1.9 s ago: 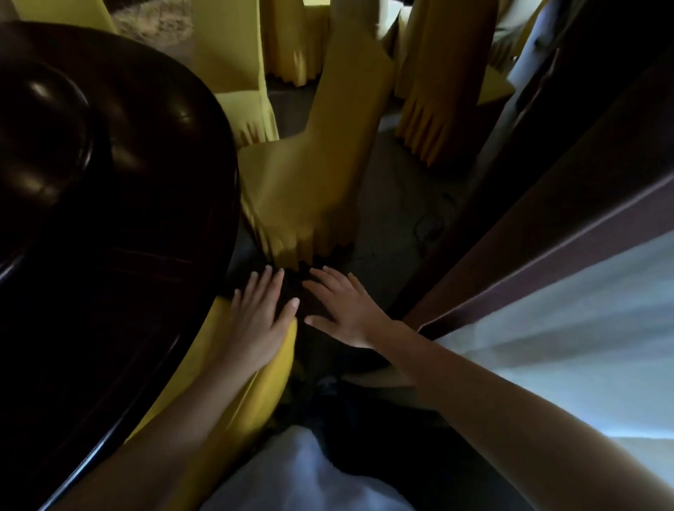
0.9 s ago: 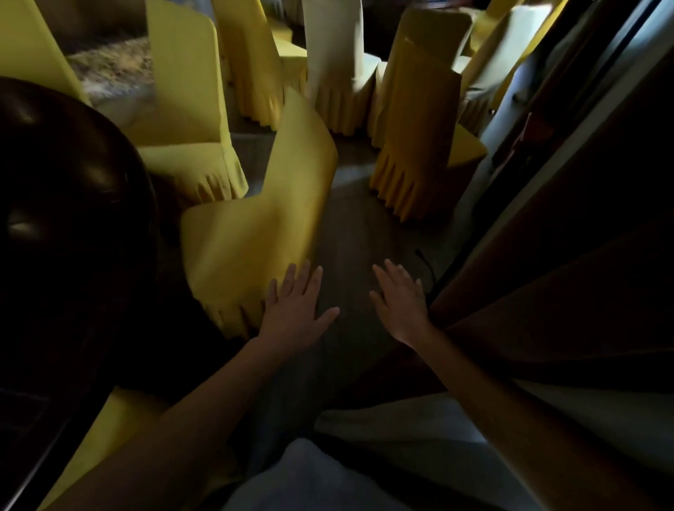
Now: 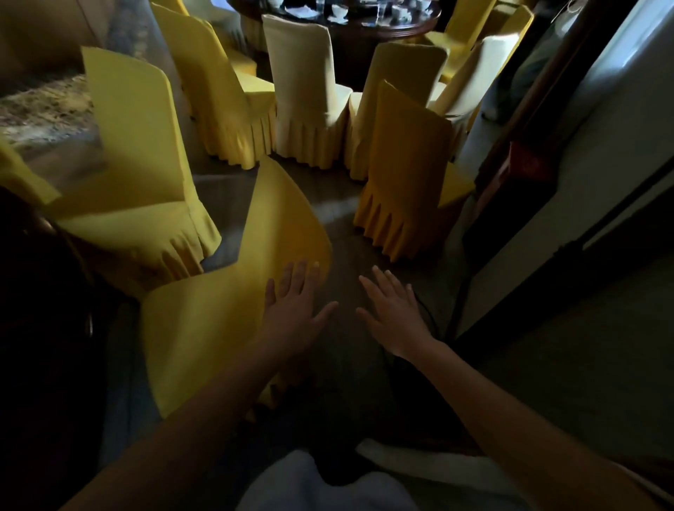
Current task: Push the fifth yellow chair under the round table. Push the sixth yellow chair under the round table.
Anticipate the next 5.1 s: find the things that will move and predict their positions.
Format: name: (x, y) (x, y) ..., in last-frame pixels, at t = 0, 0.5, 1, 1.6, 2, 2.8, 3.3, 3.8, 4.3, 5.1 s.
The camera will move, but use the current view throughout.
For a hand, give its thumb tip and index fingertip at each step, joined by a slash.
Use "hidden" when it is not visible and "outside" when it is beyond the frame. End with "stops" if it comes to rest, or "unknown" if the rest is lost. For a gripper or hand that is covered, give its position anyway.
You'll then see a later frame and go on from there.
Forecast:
yellow covered chair: (237, 295) (237, 295) (237, 295) (237, 295) (237, 295) (255, 284) (234, 292) (187, 302) (158, 304) (167, 271)
left hand: (333, 298)/(313, 257) (319, 229)/(299, 199) (316, 177)/(287, 162) (269, 181)/(236, 179) (256, 186)/(222, 188) (314, 213)/(304, 242) (281, 233)/(275, 260) (211, 254)/(198, 291) (159, 258)/(152, 301) (147, 232)/(133, 240)
right hand: (357, 306)/(362, 272) (341, 236)/(342, 210) (332, 185)/(322, 163) (278, 165)/(256, 161) (274, 180)/(250, 181) (298, 187)/(276, 198) (265, 200)/(245, 208) (201, 216)/(185, 227) (153, 227)/(140, 238) (155, 188)/(130, 197)

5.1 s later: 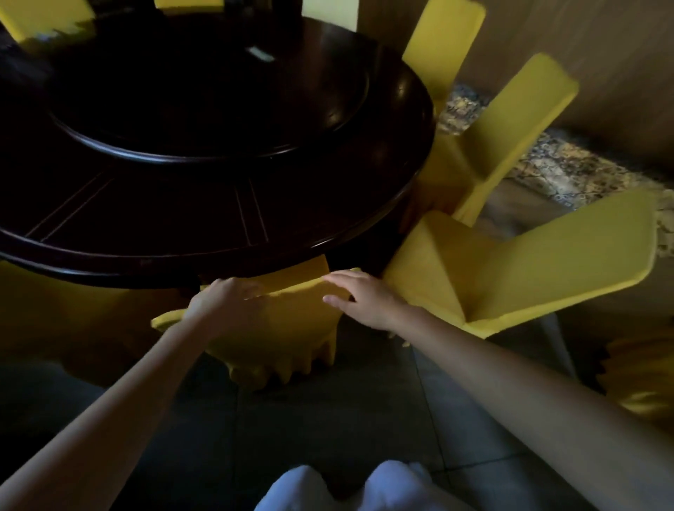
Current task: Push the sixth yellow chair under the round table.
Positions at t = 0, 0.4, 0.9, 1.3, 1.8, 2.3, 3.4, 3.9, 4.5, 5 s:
yellow covered chair: (490, 274) (490, 274) (490, 274) (490, 274) (490, 274) (490, 274) (474, 277) (441, 262) (410, 252) (407, 258)
left hand: (264, 296)/(265, 284) (484, 282)/(472, 233) outside outside outside (633, 184)/(611, 155) (670, 243)/(611, 243) (601, 213)/(552, 223) (540, 190)/(499, 204) (523, 179)/(493, 184)
right hand: (326, 296)/(325, 273) (502, 292)/(507, 256) outside outside outside (644, 188)/(630, 172) (654, 222)/(611, 222) (602, 195)/(567, 199) (544, 174)/(527, 177) (541, 168)/(522, 175)

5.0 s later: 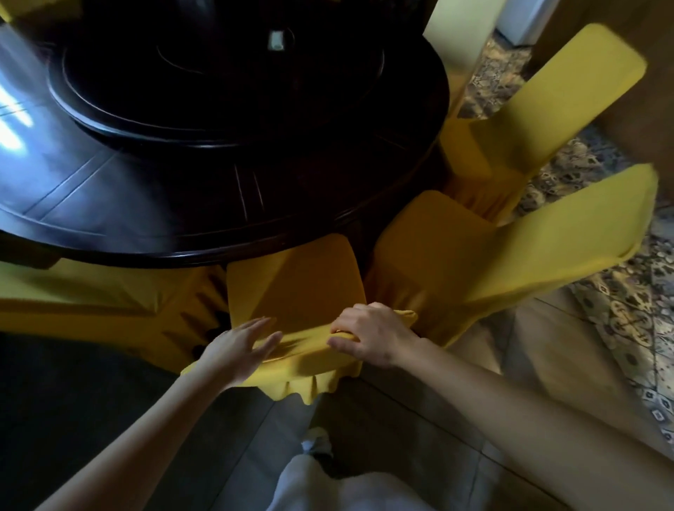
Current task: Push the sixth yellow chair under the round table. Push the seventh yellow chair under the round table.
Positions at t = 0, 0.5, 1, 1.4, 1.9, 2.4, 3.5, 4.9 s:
yellow covered chair: (300, 327) (254, 345) stops
yellow covered chair: (479, 258) (479, 258) (479, 258) (479, 258) (479, 258) (479, 258) (495, 248) (441, 201)
left hand: (282, 333)/(276, 311) (479, 303)/(464, 261) outside outside outside (660, 185)/(622, 163) (656, 221)/(593, 232) (539, 151)/(493, 170)
right hand: (327, 336)/(332, 327) (467, 325)/(461, 302) outside outside outside (673, 183)/(660, 164) (651, 199)/(616, 196) (533, 142)/(514, 139)

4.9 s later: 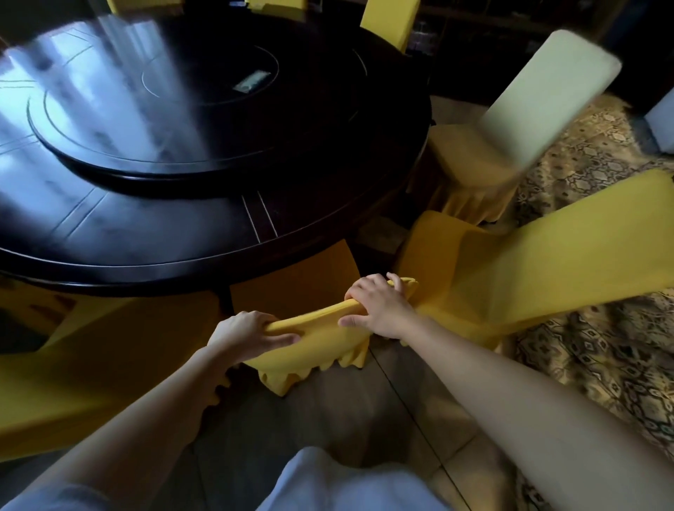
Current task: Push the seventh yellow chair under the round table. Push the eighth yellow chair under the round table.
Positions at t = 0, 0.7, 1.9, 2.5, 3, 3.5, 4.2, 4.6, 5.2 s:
yellow covered chair: (305, 316) (331, 317) stops
yellow covered chair: (505, 274) (505, 274) (505, 274) (505, 274) (505, 274) (516, 260) (542, 255) (542, 245) (511, 211)
left hand: (301, 335)/(283, 322) (334, 323)/(321, 307) outside outside outside outside/(638, 216) outside/(640, 242) (649, 234)/(616, 234) (585, 197)/(552, 202)
right hand: (338, 316)/(346, 295) (364, 319)/(365, 288) outside outside outside (670, 206)/(641, 200) outside/(645, 207) (666, 202)/(630, 201) (584, 176)/(566, 171)

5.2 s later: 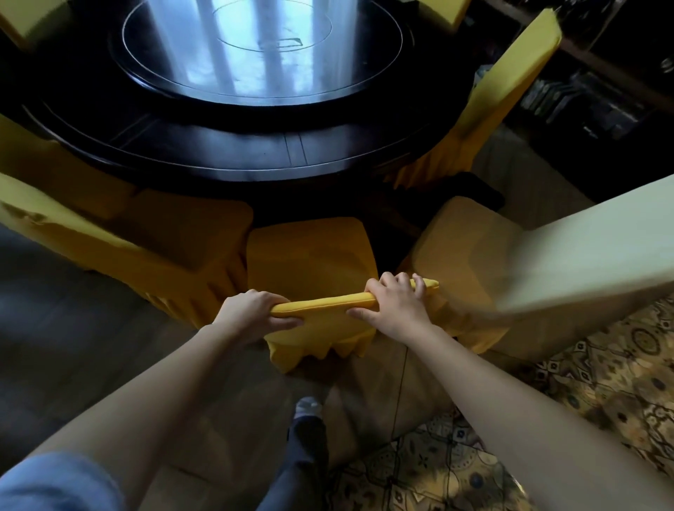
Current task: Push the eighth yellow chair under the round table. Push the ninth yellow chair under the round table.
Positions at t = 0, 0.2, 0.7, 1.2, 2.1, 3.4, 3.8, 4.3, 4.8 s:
yellow covered chair: (314, 293) (315, 278) (318, 262) (318, 264) (325, 258) stops
left hand: (303, 319)/(295, 300) (304, 292)/(297, 277) (312, 250)/(304, 240) (318, 253)/(310, 241) (567, 276)/(566, 236) outside outside outside outside/(672, 239)
right hand: (351, 306)/(366, 291) (348, 280)/(366, 269) (351, 242)/(367, 233) (355, 243)/(369, 231) (568, 290)/(586, 269) outside outside outside outside

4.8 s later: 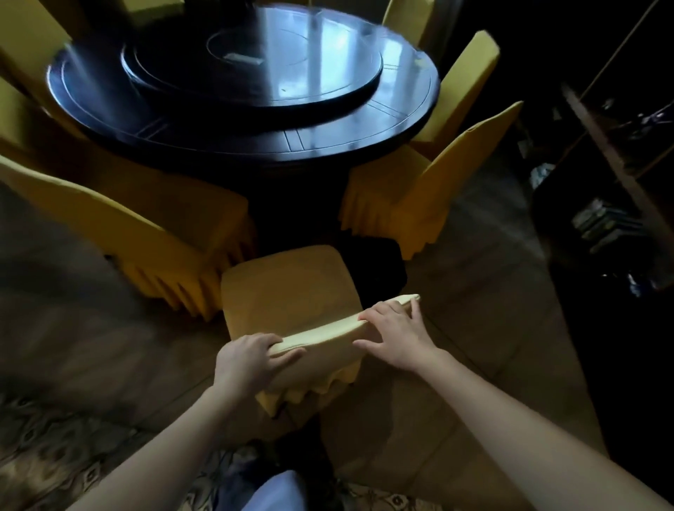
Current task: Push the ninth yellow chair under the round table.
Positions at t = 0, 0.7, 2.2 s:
pale yellow covered chair: (303, 321) (308, 294) (299, 241)
left hand: (303, 349)/(284, 341) (311, 285)/(292, 283) (275, 193)/(270, 192)
right hand: (353, 338)/(358, 315) (352, 279)/(361, 265) (330, 175)/(331, 169)

